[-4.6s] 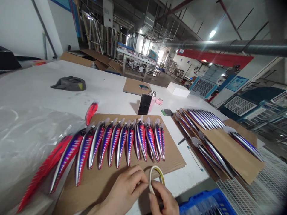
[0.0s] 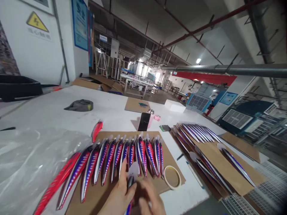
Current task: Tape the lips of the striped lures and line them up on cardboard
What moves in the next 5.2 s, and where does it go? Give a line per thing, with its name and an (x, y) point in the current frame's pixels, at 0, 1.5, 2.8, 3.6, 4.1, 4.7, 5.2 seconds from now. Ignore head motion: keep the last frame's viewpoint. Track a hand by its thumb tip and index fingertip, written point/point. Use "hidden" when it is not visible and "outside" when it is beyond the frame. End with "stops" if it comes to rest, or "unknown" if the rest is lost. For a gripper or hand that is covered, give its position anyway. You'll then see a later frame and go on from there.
purple and red striped lure: (130, 192) (133, 194) (129, 211) (130, 210) (129, 211) (129, 211) (128, 202)
left hand: (134, 180)/(124, 161) (129, 185)/(135, 171) (129, 186)/(130, 190) (130, 186)/(132, 193) (129, 187)/(131, 192) (130, 186)/(131, 192) (130, 183)/(130, 192)
right hand: (143, 195)/(141, 179) (138, 190)/(131, 189) (139, 190)/(134, 191) (139, 190)/(136, 191) (137, 190)/(138, 194) (140, 186)/(136, 191) unknown

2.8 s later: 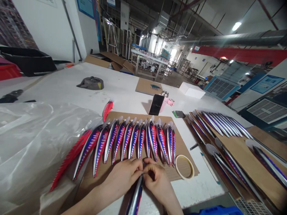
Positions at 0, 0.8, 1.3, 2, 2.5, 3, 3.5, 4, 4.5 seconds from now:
roll of masking tape: (184, 167) (184, 167) (184, 167) (184, 167) (184, 167) (184, 167) (184, 167) (187, 172) (158, 180)
purple and red striped lure: (137, 196) (138, 195) (137, 196) (137, 196) (137, 187) (161, 161) (178, 142) (179, 144) (179, 144)
left hand: (138, 170)/(139, 174) (139, 169)/(140, 176) (137, 170)/(139, 175) (139, 169)/(140, 175) (139, 167)/(139, 175) (138, 172)/(145, 172) (136, 174)/(143, 177) (142, 174)/(147, 178) (146, 185)/(148, 189)
right hand: (148, 175)/(142, 176) (148, 175)/(145, 176) (146, 174)/(147, 179) (149, 171)/(145, 176) unknown

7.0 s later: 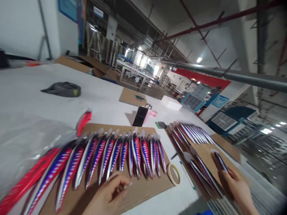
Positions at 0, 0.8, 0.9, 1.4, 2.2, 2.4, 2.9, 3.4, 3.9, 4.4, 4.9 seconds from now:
purple and red striped lure: (222, 165) (122, 210) (120, 209) outside outside outside outside outside stops
left hand: (124, 190)/(127, 189) (117, 191)/(125, 159) (116, 199)/(128, 160) (118, 202)/(133, 172) (119, 195)/(133, 177) (123, 192)/(125, 196) (119, 198)/(130, 187) (120, 195)/(121, 199) (118, 195)/(124, 195) (122, 193)/(124, 200) (120, 196)/(122, 201)

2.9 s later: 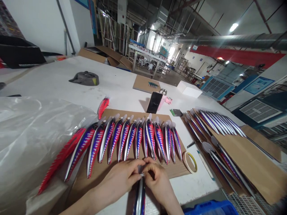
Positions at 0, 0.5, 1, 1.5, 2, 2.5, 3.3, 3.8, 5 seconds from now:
roll of masking tape: (190, 162) (190, 162) (190, 162) (190, 162) (190, 162) (190, 162) (190, 162) (190, 162) (184, 175)
purple and red striped lure: (141, 196) (140, 197) (141, 198) (141, 197) (140, 198) (140, 197) (141, 180) (142, 159) (152, 135)
left hand: (135, 175)/(145, 167) (136, 172)/(137, 176) (134, 172)/(140, 173) (138, 171)/(140, 177) (136, 173)/(138, 177) (137, 170)/(139, 177) (136, 180)/(141, 152) (133, 155)/(129, 138) (142, 180)/(152, 174)

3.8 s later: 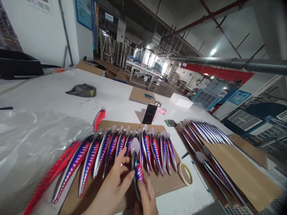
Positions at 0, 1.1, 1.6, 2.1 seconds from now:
roll of masking tape: (185, 174) (180, 187) (153, 193) (162, 187)
purple and red striped lure: (138, 172) (147, 147) stops
left hand: (129, 168)/(126, 150) (138, 194)/(149, 187) (142, 196)/(143, 204) (144, 195)/(145, 197)
right hand: (141, 194)/(138, 175) (178, 201)/(176, 196) unknown

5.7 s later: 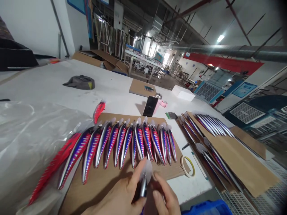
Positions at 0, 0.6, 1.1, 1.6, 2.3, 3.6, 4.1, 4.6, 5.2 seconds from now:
purple and red striped lure: (143, 188) (139, 204) (139, 206) (139, 207) (138, 210) (140, 207) (139, 208) stops
left hand: (137, 196)/(144, 158) (134, 184)/(149, 165) (132, 186)/(147, 163) (137, 186)/(140, 190) (134, 184)/(136, 188) (135, 183)/(142, 179) (137, 185)/(140, 186) (137, 185)/(139, 186) (135, 186)/(138, 190)

